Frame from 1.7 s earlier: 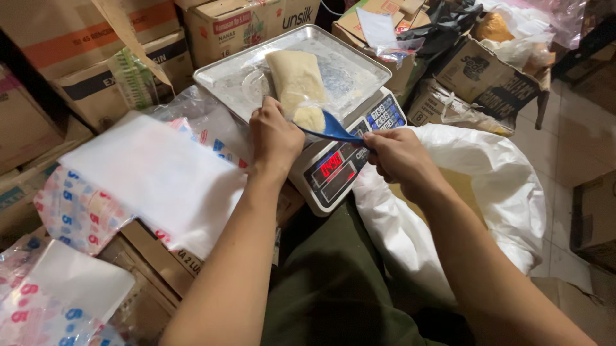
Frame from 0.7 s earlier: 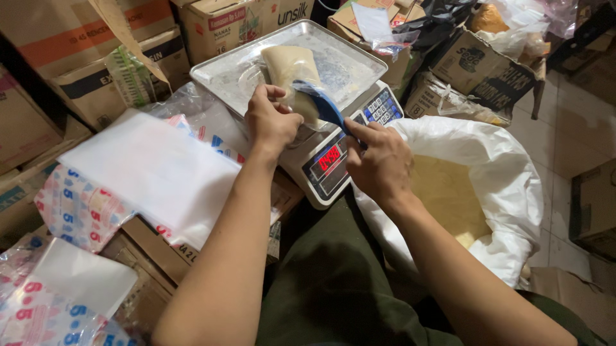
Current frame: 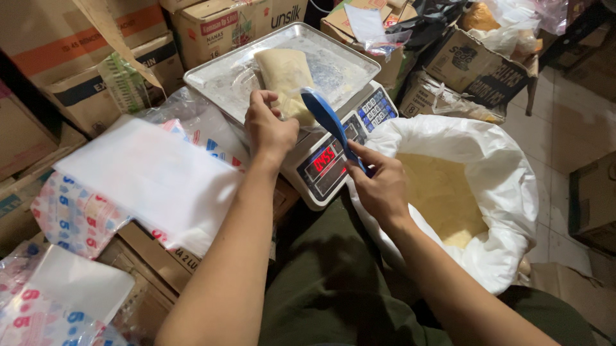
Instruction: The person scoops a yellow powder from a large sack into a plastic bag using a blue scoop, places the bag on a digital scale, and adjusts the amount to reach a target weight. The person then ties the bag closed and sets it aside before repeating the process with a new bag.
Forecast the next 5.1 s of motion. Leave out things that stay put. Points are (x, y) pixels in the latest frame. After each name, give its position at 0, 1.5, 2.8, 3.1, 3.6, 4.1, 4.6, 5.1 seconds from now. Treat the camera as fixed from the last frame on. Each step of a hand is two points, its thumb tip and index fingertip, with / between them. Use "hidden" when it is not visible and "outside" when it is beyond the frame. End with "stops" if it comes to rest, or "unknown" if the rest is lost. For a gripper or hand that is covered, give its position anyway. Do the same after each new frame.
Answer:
blue plastic scoop: (329, 120) (439, 165) (317, 119) (329, 129) (350, 124) (438, 129) (420, 134) (433, 136)
clear plastic bag of yellow powder: (287, 84) (301, 82) (290, 80) (291, 82) stops
left hand: (294, 118)/(273, 97) (400, 157)/(402, 140) (279, 126)/(274, 110) (280, 127)/(274, 112) (281, 127)/(276, 112) stops
right hand: (350, 164)/(351, 141) (459, 205)/(449, 194) (342, 135)/(335, 125) (362, 157)/(351, 142) (391, 161)/(381, 147) (472, 166)/(464, 153) (462, 165)/(455, 155) (472, 174)/(463, 165)

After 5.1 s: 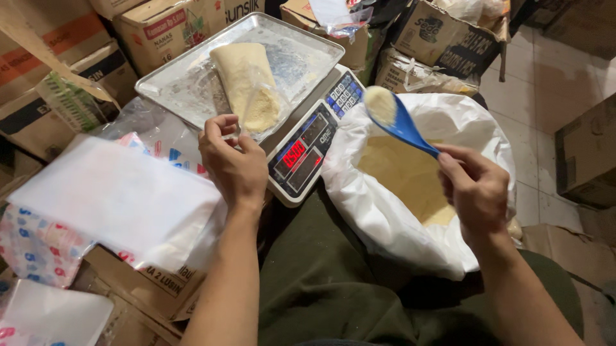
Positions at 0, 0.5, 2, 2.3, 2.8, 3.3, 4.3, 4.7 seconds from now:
blue plastic scoop: (398, 122) (428, 165) (420, 216) stops
clear plastic bag of yellow powder: (246, 86) (246, 86) (246, 86) (246, 86) (246, 86) (243, 79) (260, 49) (255, 53)
left hand: (241, 136)/(234, 121) (386, 157)/(389, 140) (398, 170)/(395, 165) (393, 137)/(385, 151) (312, 124)/(310, 105) (245, 108)/(231, 95) outside outside
right hand: (443, 157)/(434, 148) (456, 198)/(451, 190) (428, 182)/(424, 174) (411, 150)/(419, 176) (328, 109)/(332, 105) (273, 108)/(283, 106) outside outside

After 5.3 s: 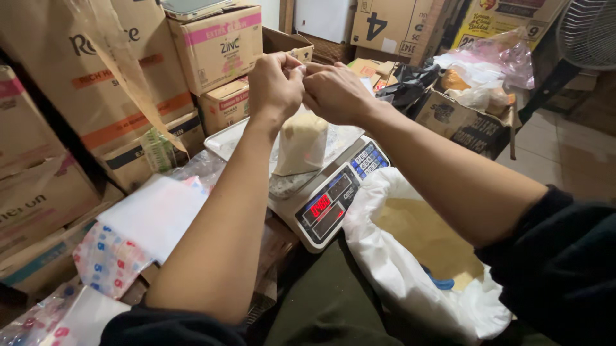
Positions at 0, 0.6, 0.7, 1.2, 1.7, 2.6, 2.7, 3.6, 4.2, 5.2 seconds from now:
clear plastic bag of yellow powder: (301, 139) (337, 194) (355, 222) (427, 285) (447, 308) (459, 239) (454, 225) (458, 213) (444, 236) (446, 222)
left hand: (302, 66)/(300, 70) (373, 147)/(353, 117) (388, 177)/(379, 155) (457, 249)/(465, 262) (459, 255)/(467, 268) (479, 213)/(486, 213) (480, 203)/(485, 198) (468, 211)/(469, 200) (473, 203)/(475, 200) (483, 191)/(484, 197)
right hand: (300, 93)/(311, 98) (330, 97)/(356, 117) (340, 124)/(367, 141) (410, 182)/(434, 204) (484, 249)/(445, 234) (524, 178)/(499, 193) (521, 160)/(500, 178) (482, 204)/(471, 218) (503, 156)/(500, 165) (529, 194)/(532, 202)

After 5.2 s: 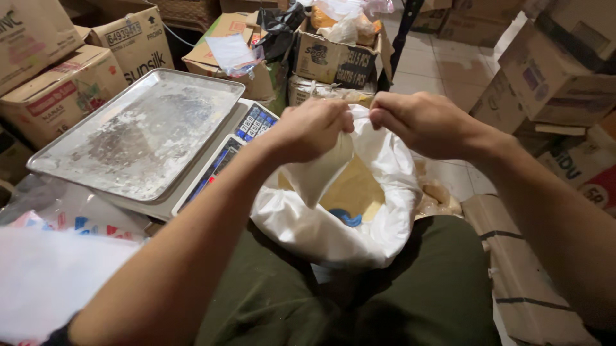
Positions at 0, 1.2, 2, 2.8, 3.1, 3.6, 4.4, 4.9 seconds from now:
clear plastic bag of yellow powder: (318, 168) (313, 149) (267, 235) (250, 247) (246, 242) (244, 246) (243, 245) (243, 241)
left hand: (339, 127)/(345, 131) (310, 110)/(315, 102) (260, 184)/(260, 176) (224, 187)/(196, 169) (220, 194)/(197, 179) (237, 195)/(225, 196) (236, 193)/(230, 194) (225, 191)/(232, 184)
right hand: (376, 117)/(385, 122) (327, 112)/(324, 125) (273, 182)/(266, 181) (239, 196)/(243, 193) (247, 197)/(235, 199) (247, 198)/(238, 189) (241, 202)/(244, 193) (231, 181)/(244, 189)

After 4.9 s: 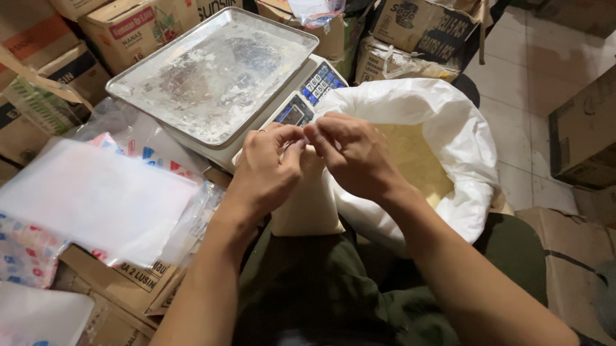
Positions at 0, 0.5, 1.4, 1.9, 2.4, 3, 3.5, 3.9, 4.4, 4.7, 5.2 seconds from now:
clear plastic bag of yellow powder: (307, 197) (310, 194) (338, 206) (512, 209) (586, 241) (505, 223) (503, 228) hidden hidden hidden hidden
left hand: (299, 141)/(305, 136) (305, 149)/(319, 149) (353, 184)/(321, 140) (530, 190)/(500, 149) (578, 241)/(569, 218) (524, 212)/(522, 199) (533, 209)/(530, 193) (532, 208)/(532, 196) (533, 208)/(533, 199) (549, 211)/(544, 205) (544, 196)/(546, 185)
right hand: (309, 131)/(317, 144) (324, 112)/(327, 143) (368, 209)/(354, 167) (509, 238)/(490, 216) (577, 244)/(558, 239) (498, 206)/(486, 209) (491, 216)/(478, 211) (484, 228)/(474, 227) (510, 224)/(497, 223) (563, 210)/(560, 208) (584, 205)/(583, 200)

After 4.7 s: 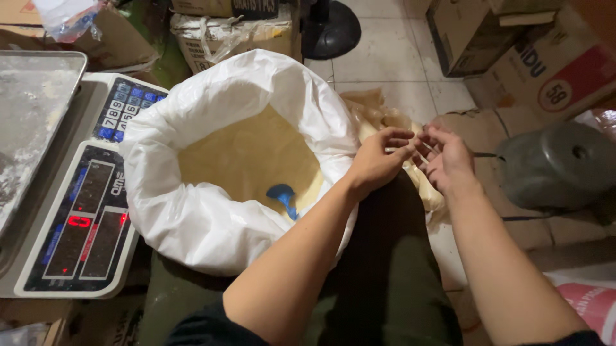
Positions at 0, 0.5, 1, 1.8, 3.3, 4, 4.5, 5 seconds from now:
left hand: (412, 146)/(410, 137) (388, 149)/(390, 130) (338, 155)/(344, 141) (288, 215)/(291, 202) (172, 285)/(173, 268) (65, 342)/(53, 324) outside outside
right hand: (432, 128)/(430, 127) (432, 132)/(430, 127) (389, 150)/(384, 145) (329, 196)/(327, 190) (281, 216)/(279, 210) (153, 282)/(144, 275) outside outside

